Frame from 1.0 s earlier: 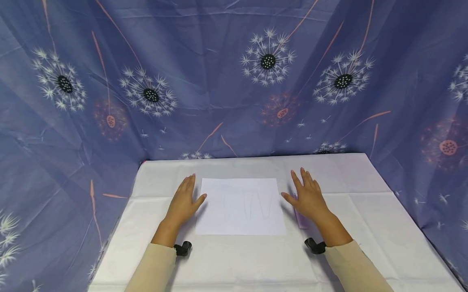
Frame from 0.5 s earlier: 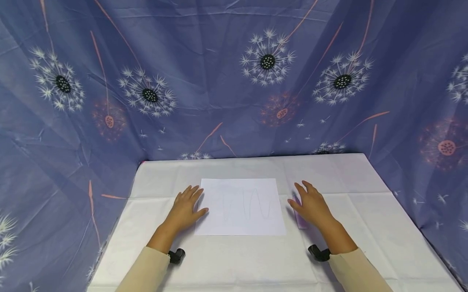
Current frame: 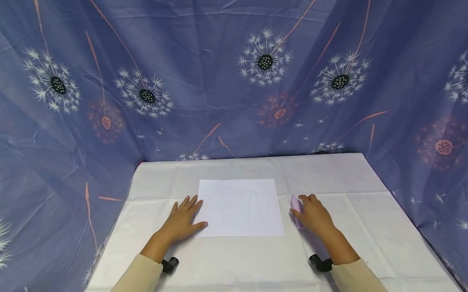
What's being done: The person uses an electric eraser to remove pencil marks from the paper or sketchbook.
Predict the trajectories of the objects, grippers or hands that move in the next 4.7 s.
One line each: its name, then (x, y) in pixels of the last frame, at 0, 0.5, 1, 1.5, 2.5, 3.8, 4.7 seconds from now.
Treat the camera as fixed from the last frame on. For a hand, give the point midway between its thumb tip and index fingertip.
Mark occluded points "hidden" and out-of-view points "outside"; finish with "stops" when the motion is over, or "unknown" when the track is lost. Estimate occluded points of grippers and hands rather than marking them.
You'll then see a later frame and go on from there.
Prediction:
lavender electric eraser: (297, 211) (298, 206) (301, 202) (294, 202) (288, 196) (284, 195) (283, 194)
right hand: (300, 204) (301, 208) (303, 202) (297, 205) (292, 197) (289, 196) (288, 196)

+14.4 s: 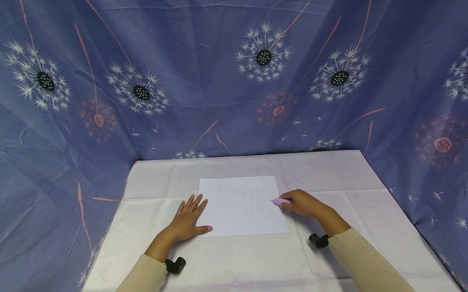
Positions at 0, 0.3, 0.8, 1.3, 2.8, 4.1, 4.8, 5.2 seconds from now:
right hand: (284, 204) (284, 208) (283, 208) (283, 206) (284, 211) stops

